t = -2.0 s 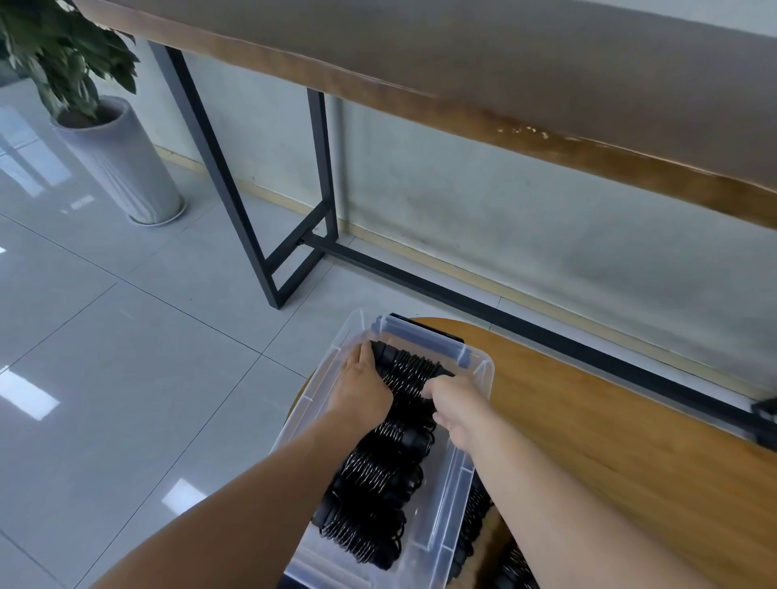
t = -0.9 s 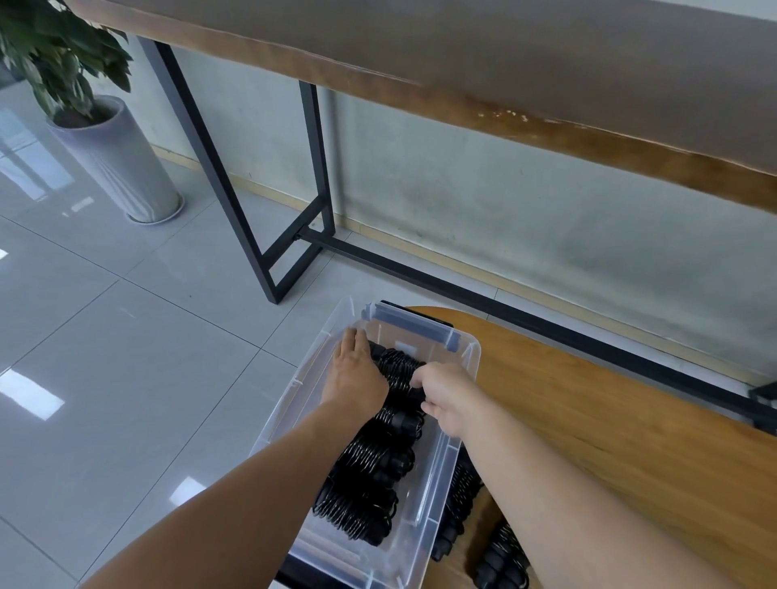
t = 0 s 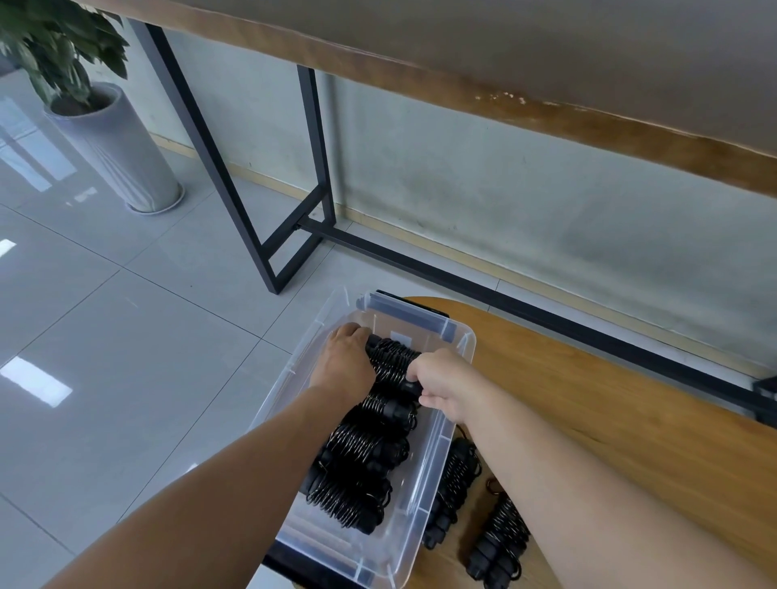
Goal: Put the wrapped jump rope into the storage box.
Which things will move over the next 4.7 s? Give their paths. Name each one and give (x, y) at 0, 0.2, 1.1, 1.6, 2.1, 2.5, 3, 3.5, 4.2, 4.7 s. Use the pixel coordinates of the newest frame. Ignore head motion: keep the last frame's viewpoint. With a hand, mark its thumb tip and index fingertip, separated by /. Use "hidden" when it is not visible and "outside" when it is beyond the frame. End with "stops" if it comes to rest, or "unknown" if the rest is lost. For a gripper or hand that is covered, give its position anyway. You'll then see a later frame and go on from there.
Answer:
black wrapped jump rope: (500, 537) (500, 537) (500, 537) (504, 525) (543, 504) (527, 423) (372, 392) (373, 409) (398, 398) (364, 402)
left hand: (352, 356)/(371, 329) (360, 353)/(374, 324) (497, 504)/(492, 493) (485, 563)/(479, 562) (526, 542)/(504, 530) (497, 462)/(488, 436) (314, 384)/(320, 378) (327, 389)/(326, 377) (364, 375)/(372, 354) (508, 440)/(514, 442)
right hand: (410, 378)/(418, 364) (418, 368)/(435, 349) (536, 463)/(536, 474) (535, 503)/(516, 470) (587, 498)/(557, 466) (577, 436)/(561, 394) (392, 429)/(405, 385) (386, 437)/(397, 430) (426, 398)/(442, 367) (524, 419)/(509, 411)

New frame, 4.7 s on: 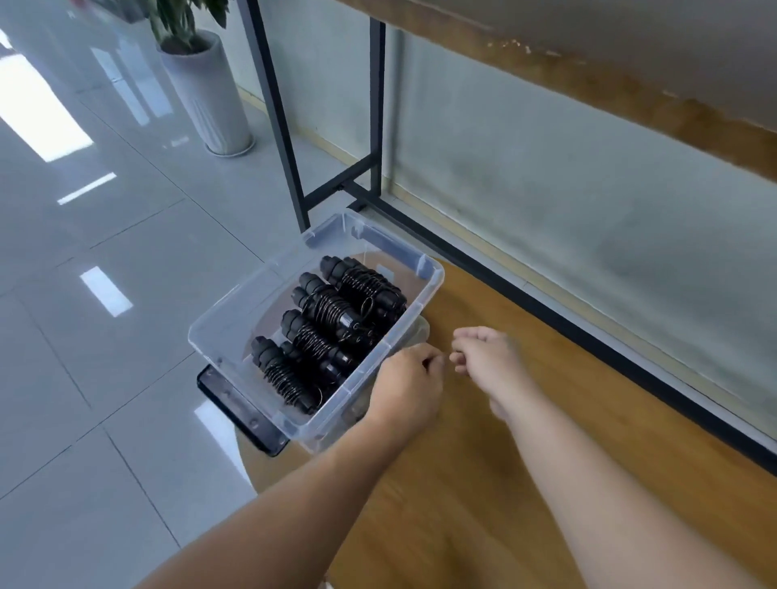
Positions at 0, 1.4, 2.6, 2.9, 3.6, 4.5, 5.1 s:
black wrapped jump rope: hidden (444, 404) (302, 345) (307, 361) (319, 362) (492, 417) (492, 417)
clear plastic storage box: (318, 330) (318, 330) (318, 330) (318, 330) (318, 330) (341, 330) (361, 324)
left hand: (436, 352)/(444, 360) (412, 436)/(416, 409) (257, 298)/(274, 290) (252, 322)/(261, 323) (266, 323)/(285, 311) (236, 345)/(185, 332) (224, 332)/(220, 335)
right hand: (459, 342)/(449, 335) (483, 418)/(480, 376) (307, 362)/(319, 356) (305, 375)/(315, 368) (320, 360)/(339, 366) (375, 238)/(392, 228) (410, 234)/(419, 252)

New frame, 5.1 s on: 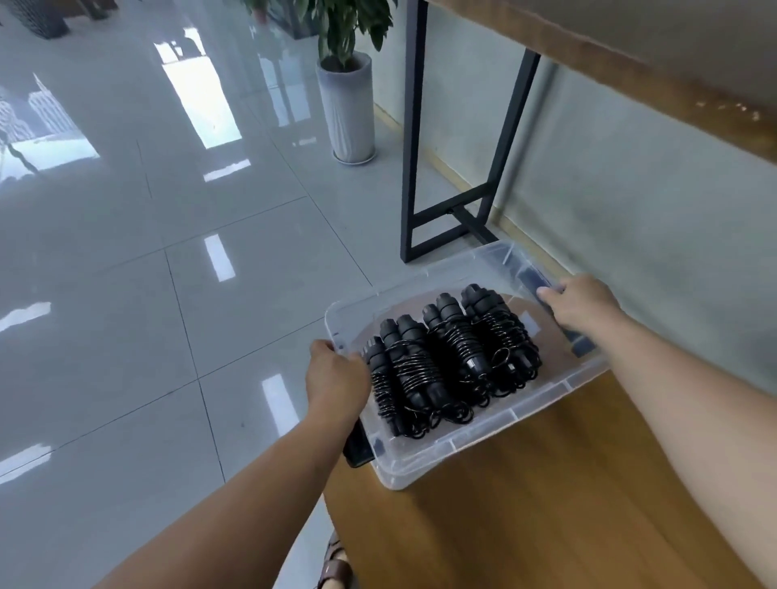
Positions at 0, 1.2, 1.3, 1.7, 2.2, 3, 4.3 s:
clear plastic storage box: (461, 364) (612, 569) (608, 568) (607, 578) (601, 571) stops
clear lid with black handle: (498, 448) (498, 448) (498, 448) (498, 448) (457, 386) (423, 372) (636, 373)
left hand: (346, 347)/(341, 349) (593, 426)/(592, 434) (586, 426)/(585, 432) (584, 430)/(578, 433) (473, 350)/(484, 371) (370, 398)/(335, 406) (475, 314)/(481, 272)
right hand: (546, 289)/(550, 310) outside outside outside (691, 378)/(673, 404) (499, 356)/(506, 342) (770, 464)/(745, 455)

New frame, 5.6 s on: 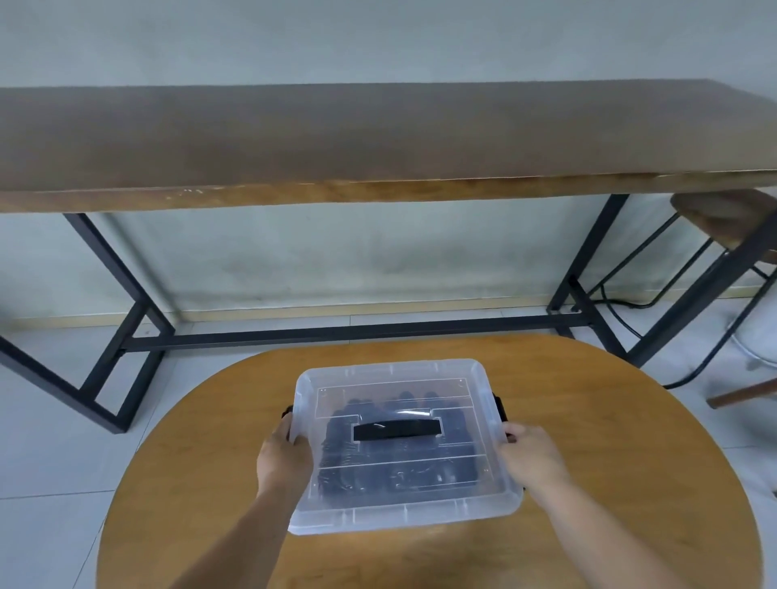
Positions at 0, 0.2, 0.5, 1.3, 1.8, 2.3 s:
left hand: (292, 438)/(296, 410) (292, 438)/(299, 411) (293, 437)/(299, 410) (305, 428)/(279, 416) (304, 426)/(291, 434) (299, 426)/(292, 418)
right hand: (507, 444)/(489, 428) (495, 442)/(498, 423) (479, 440)/(489, 445) (486, 427)/(488, 429) stops

